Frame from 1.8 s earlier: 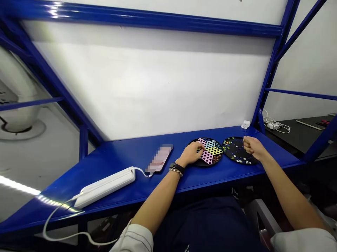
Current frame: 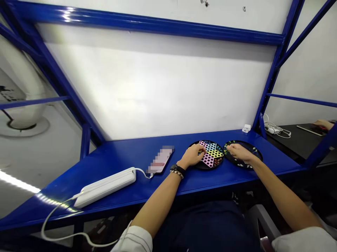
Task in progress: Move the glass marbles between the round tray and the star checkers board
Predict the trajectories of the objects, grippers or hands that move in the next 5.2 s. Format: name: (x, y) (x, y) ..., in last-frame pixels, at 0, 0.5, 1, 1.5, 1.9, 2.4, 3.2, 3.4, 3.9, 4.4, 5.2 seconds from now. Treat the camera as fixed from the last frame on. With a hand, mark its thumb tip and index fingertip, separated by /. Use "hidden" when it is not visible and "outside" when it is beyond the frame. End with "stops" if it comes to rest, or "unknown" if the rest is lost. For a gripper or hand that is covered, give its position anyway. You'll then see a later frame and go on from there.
left hand: (203, 153)/(206, 153) (203, 153)/(206, 153) (203, 152)/(206, 153) (203, 152)/(206, 153) (203, 152)/(206, 153) (196, 142)/(200, 142) (195, 141)/(199, 141) (195, 141)/(199, 141) (196, 141)/(199, 141) (205, 144)/(206, 139) (211, 149)/(214, 143)
right hand: (226, 146)/(232, 151) (224, 145)/(228, 150) (226, 149)/(227, 151) (226, 150)/(226, 151) (224, 147)/(225, 149) (202, 166)/(202, 166) (195, 163)/(195, 162) (195, 161)/(194, 160) (193, 166)/(194, 161) (192, 169)/(194, 161) (212, 148)/(214, 145)

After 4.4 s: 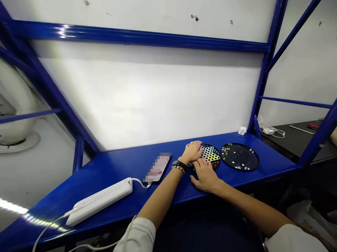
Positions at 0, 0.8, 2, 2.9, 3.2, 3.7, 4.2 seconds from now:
left hand: (202, 148)/(203, 143) (209, 153)/(211, 146) (198, 149)/(201, 143) (199, 150)/(202, 146) stops
right hand: (191, 174)/(193, 166) (210, 152)/(211, 149) (237, 152)/(237, 155) (233, 162)/(239, 165) (231, 164)/(236, 169) (228, 158)/(240, 167) (222, 146)/(226, 148)

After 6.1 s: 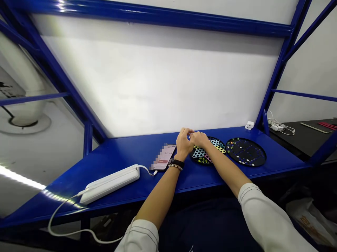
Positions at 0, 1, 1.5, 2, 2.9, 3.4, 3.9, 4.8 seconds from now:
left hand: (191, 134)/(194, 134) (194, 134)/(197, 136) stops
right hand: (191, 137)/(193, 137) (199, 132)/(198, 131) (231, 137)/(236, 139) (231, 137)/(230, 138) (225, 144)/(227, 148) (225, 146)/(227, 150) (223, 146)/(229, 152) (222, 129)/(225, 143)

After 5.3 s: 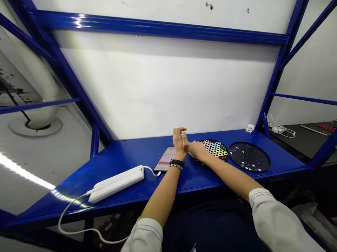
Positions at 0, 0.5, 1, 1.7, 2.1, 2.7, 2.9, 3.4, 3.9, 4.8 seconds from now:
round black tray with printed game underside: (249, 157) (249, 157) (249, 157) (249, 157) (249, 157) (249, 157) (249, 157) (249, 157) (251, 158) (216, 148)
left hand: (182, 132)/(187, 131) (187, 132)/(191, 132) (188, 132)/(191, 133) (192, 134)/(194, 135) (191, 133)/(194, 135) (191, 133)/(193, 135) (192, 134)/(195, 136) (194, 135)/(196, 137) (195, 135)/(198, 137) (188, 131)/(199, 135)
right hand: (189, 147)/(189, 148) (188, 147)/(189, 147) (187, 143)/(190, 143) (241, 165)/(240, 162) (206, 146)/(206, 146) (192, 148)/(192, 151) (207, 142)/(206, 143) (246, 161)/(248, 165) (241, 171)/(246, 172) (226, 127)/(228, 133)

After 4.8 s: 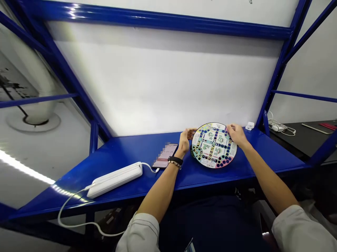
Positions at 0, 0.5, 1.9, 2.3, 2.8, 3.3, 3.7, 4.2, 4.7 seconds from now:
round black tray with printed game underside: (214, 146) (209, 148) (210, 149) (211, 149) (210, 150) (210, 149) (209, 149) (209, 150) (224, 148)
left hand: (187, 128)/(197, 132) (197, 140)/(196, 135) (206, 150)/(203, 140) (208, 152)/(204, 141) (211, 158)/(207, 143) (206, 147)/(202, 138) (200, 144)/(195, 141) (199, 143)/(195, 139) (192, 133)/(193, 134)
right hand: (225, 124)/(227, 131) (218, 135)/(218, 138) (206, 151)/(210, 140) (207, 156)/(209, 141) (209, 142)/(212, 138) (215, 143)/(217, 140) (217, 141)/(220, 139) (214, 143)/(220, 142) unknown

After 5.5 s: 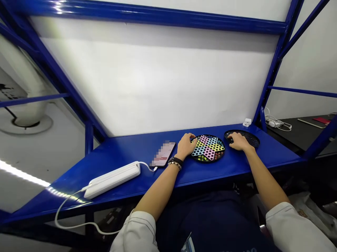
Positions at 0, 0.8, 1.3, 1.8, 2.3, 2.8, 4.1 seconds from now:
right hand: (231, 144)/(227, 139) (216, 142)/(218, 142) (216, 140)/(219, 144) (217, 140)/(221, 147) (223, 130)/(226, 140) (216, 139)/(220, 142) (216, 138)/(223, 145)

